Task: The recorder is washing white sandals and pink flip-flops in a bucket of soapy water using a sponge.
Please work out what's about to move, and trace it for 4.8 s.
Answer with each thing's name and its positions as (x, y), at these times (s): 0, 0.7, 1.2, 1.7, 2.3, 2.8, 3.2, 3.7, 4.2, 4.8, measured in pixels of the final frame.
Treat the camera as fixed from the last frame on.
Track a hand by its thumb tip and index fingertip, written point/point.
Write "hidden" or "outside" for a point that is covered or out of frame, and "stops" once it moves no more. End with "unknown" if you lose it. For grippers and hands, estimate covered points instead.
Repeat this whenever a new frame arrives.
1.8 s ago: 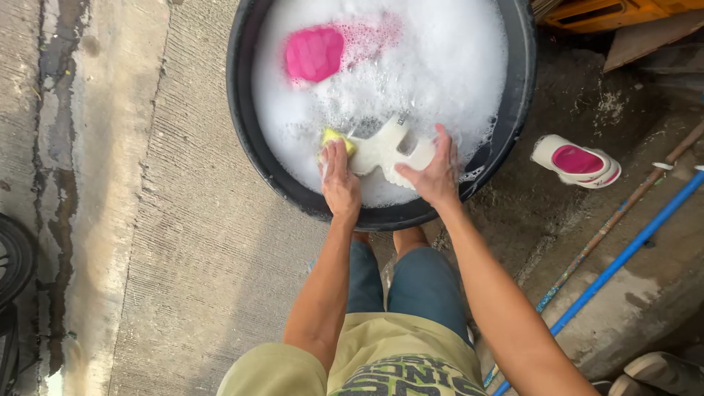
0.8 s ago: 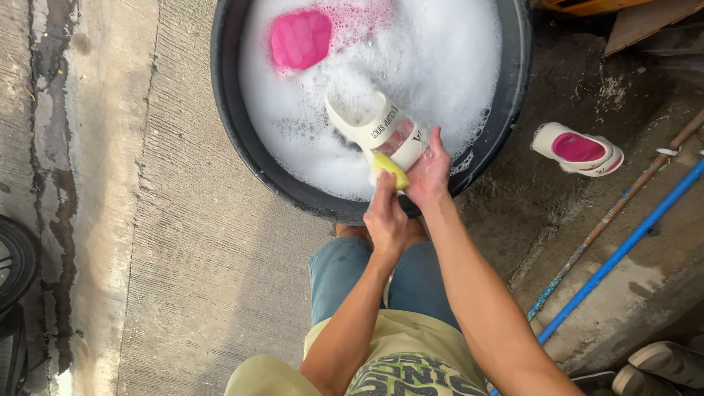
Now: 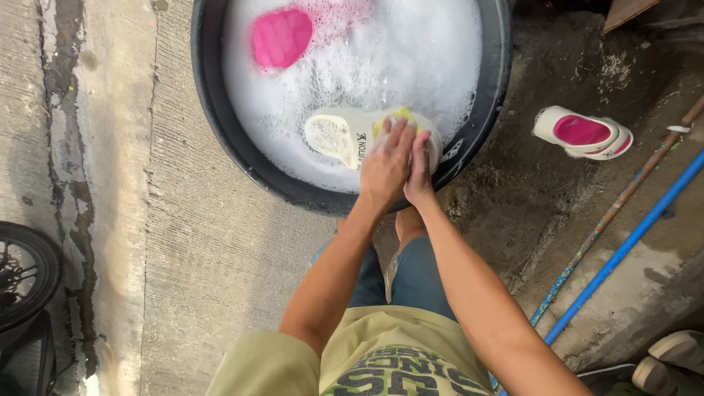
white two-strap sandal without insole: (368, 137) (377, 154) (371, 161) (375, 161) (378, 134) (379, 138) (359, 128) (369, 119) (382, 102) (374, 114)
yellow sponge: (396, 121) (355, 138) hidden hidden (371, 135) (336, 132) (311, 131) (320, 106) (327, 100) (334, 93)
left hand: (412, 146)/(411, 124) (384, 140)/(367, 137) (340, 145)/(324, 141) (327, 143)/(320, 143) (384, 144)/(370, 139) (345, 134)/(339, 136) (323, 134)/(314, 138) (335, 114)/(326, 110) (342, 62)/(336, 63) (345, 109)/(339, 102)
right hand: (428, 136)/(399, 127) (373, 166)/(382, 153) (375, 168)/(377, 161) (382, 161)/(372, 165) (397, 134)/(380, 124) (396, 146)/(427, 136) (386, 149)/(405, 127) (407, 116)/(421, 95) (421, 97)/(421, 103) (426, 119)/(439, 101)

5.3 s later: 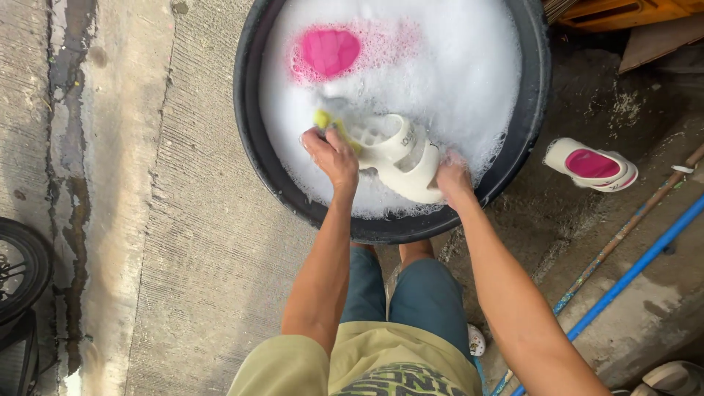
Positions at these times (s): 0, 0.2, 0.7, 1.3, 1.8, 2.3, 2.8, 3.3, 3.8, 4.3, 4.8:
white two-strap sandal without insole: (396, 156) (387, 150) (385, 141) (385, 128) (395, 128) (357, 148) (388, 143) (411, 133) (433, 122) (428, 139) (428, 141)
yellow sponge: (332, 126) (384, 140) (381, 146) hidden hidden (371, 157) (377, 174) (394, 168) (375, 157) (397, 150) (425, 141)
left hand: (339, 127)/(332, 130) (390, 153)/(380, 142) (399, 162)/(384, 150) (381, 156)/(372, 162) (377, 156)/(372, 159) (390, 167)/(378, 170) (369, 172)/(363, 174) (380, 144)/(381, 148) (359, 141)/(368, 140) (400, 120)/(392, 120) (426, 146)/(410, 118)
right hand: (438, 161)/(446, 146) (416, 175)/(415, 174) (411, 175)/(404, 177) (414, 164)/(428, 154) (411, 165)/(433, 138) (391, 181)/(419, 149) (428, 174)/(441, 145) (480, 149)/(478, 135) (406, 169)/(415, 163) (424, 177)/(423, 160) (430, 172)/(416, 168)

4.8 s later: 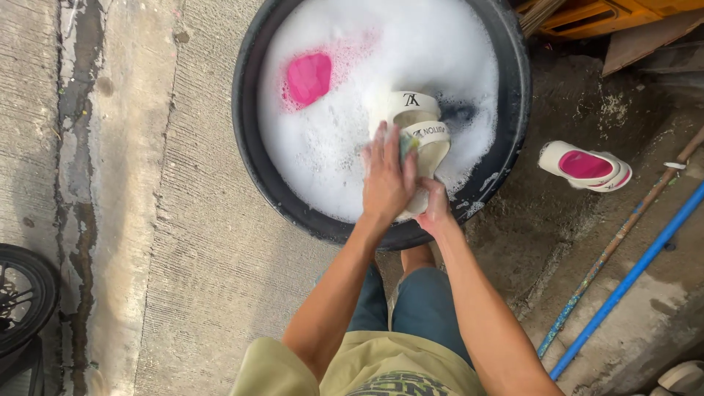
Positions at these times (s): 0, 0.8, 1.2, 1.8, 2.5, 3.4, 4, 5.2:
white two-strap sandal without insole: (417, 145) (408, 136) (409, 132) (404, 134) (411, 132) (413, 112) (430, 117) (544, 140)
yellow sponge: (408, 144) (416, 157) (414, 174) (373, 163) (410, 162) (403, 189) stops
left hand: (410, 149)/(393, 123) (409, 166)/(407, 159) (402, 180)/(406, 164) (374, 170)/(367, 155) (410, 167)/(406, 160) (377, 167)/(377, 178) (427, 163)/(396, 138) (548, 167)/(486, 128)
right hand: (421, 176)/(407, 173) (400, 181)/(416, 159) (400, 179)/(426, 146) (414, 169)/(415, 144) (402, 184)/(433, 147) (400, 154)/(421, 119) (425, 146)/(410, 144) (551, 174)/(566, 147)

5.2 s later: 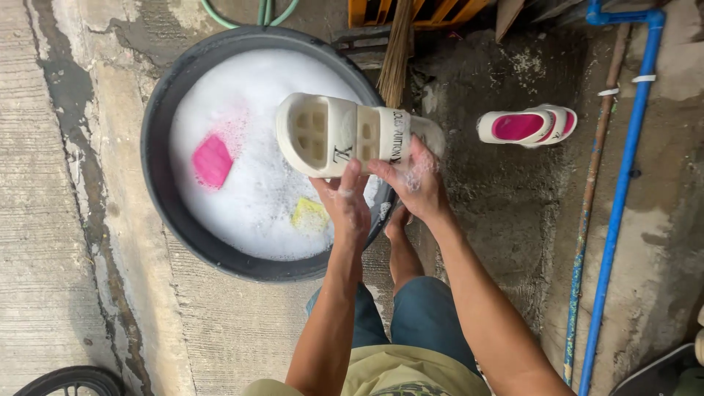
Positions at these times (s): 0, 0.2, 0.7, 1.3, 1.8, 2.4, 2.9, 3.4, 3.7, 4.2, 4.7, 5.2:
white two-strap sandal without insole: (357, 137) (392, 122) (433, 131) (470, 137) (434, 108) (312, 162) (318, 173) (321, 181) (311, 178) (319, 193) (321, 197) (312, 190)
yellow sponge: (309, 215) (309, 215) (309, 215) (309, 215) (309, 215) (309, 215) (318, 219) (270, 195) (289, 182) hidden hidden hidden
left hand: (359, 161)/(317, 143) (379, 145)/(348, 133) (416, 138)/(402, 115) (451, 164)/(438, 119) (438, 148)/(393, 128) (327, 207)/(291, 183) (319, 219)/(305, 207) (269, 205)/(255, 186) (295, 196)/(284, 169) (307, 143)/(295, 150) (297, 146)/(295, 155) (282, 144)/(284, 153)
right hand: (374, 165)/(383, 135) (403, 165)/(405, 150) (481, 166)/(493, 134) (506, 94)/(521, 88) (435, 134)/(474, 108) (319, 137)/(325, 126) (312, 141)/(323, 136) (312, 148)/(324, 140) (315, 193)/(314, 157) (307, 198)/(321, 156) (302, 192)/(312, 164) (301, 209)/(317, 169)

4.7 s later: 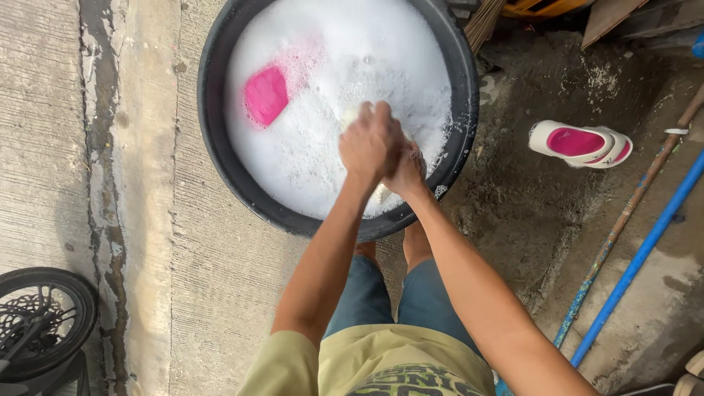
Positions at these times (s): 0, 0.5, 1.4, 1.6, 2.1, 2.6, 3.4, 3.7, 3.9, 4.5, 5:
white two-strap sandal without insole: (382, 171) (378, 162) (377, 156) (385, 159) (385, 164) (381, 163) (379, 173) (401, 186) (387, 174) stops
yellow sponge: hidden hidden (356, 99) (363, 126) (359, 133) (375, 154) (402, 187) (405, 178) (427, 204) (355, 165) (380, 171)
left hand: (377, 112)/(372, 121) (360, 106)/(361, 116) (368, 96)/(355, 101) (391, 132)/(388, 126) (390, 149)/(383, 153) (397, 161)/(386, 163) (409, 168)/(408, 160) (414, 168)/(415, 155) (438, 198)/(445, 172) (369, 161)/(370, 154) (397, 162)/(395, 152)
right hand: (364, 160)/(380, 134) (362, 178)/(388, 141) (367, 170)/(392, 131) (371, 174)/(396, 139) (373, 180)/(402, 151) (371, 177)/(397, 147) (376, 186)/(397, 156) (380, 191)/(407, 159) (396, 199)/(419, 167) (393, 209)/(418, 188) (397, 209)/(416, 188)

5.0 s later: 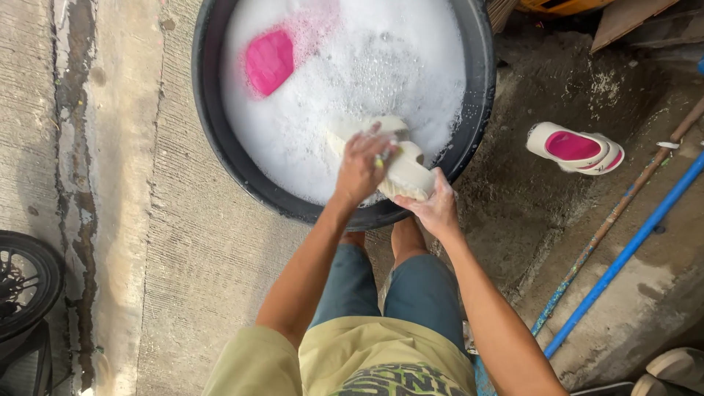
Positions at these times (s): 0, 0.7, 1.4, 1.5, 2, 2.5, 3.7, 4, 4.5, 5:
white two-strap sandal without insole: (391, 163) (381, 165) (376, 157) (382, 167) (364, 157) (357, 172) (349, 173) (368, 180) (369, 180) (365, 164)
yellow sponge: (381, 158) (340, 145) (327, 127) (325, 125) (314, 111) (348, 146) (324, 156) (319, 158) (318, 155) (375, 181)
left hand: (399, 150)/(398, 139) (354, 139)/(354, 133) (422, 199)/(428, 176) (393, 174)/(390, 147) (311, 110)/(308, 103) (356, 154)/(352, 144) (389, 171)/(387, 150) (322, 153)/(321, 151) (329, 154)/(325, 152) (403, 208)/(401, 187)
right hand: (395, 199)/(416, 179) (399, 209)/(420, 190) (405, 211)/(422, 186) (401, 210)/(420, 183) (390, 180)/(419, 134) (390, 178)/(403, 155) (393, 181)/(412, 162) (395, 190)/(416, 173) (398, 189)/(423, 176) (418, 165)/(433, 168)

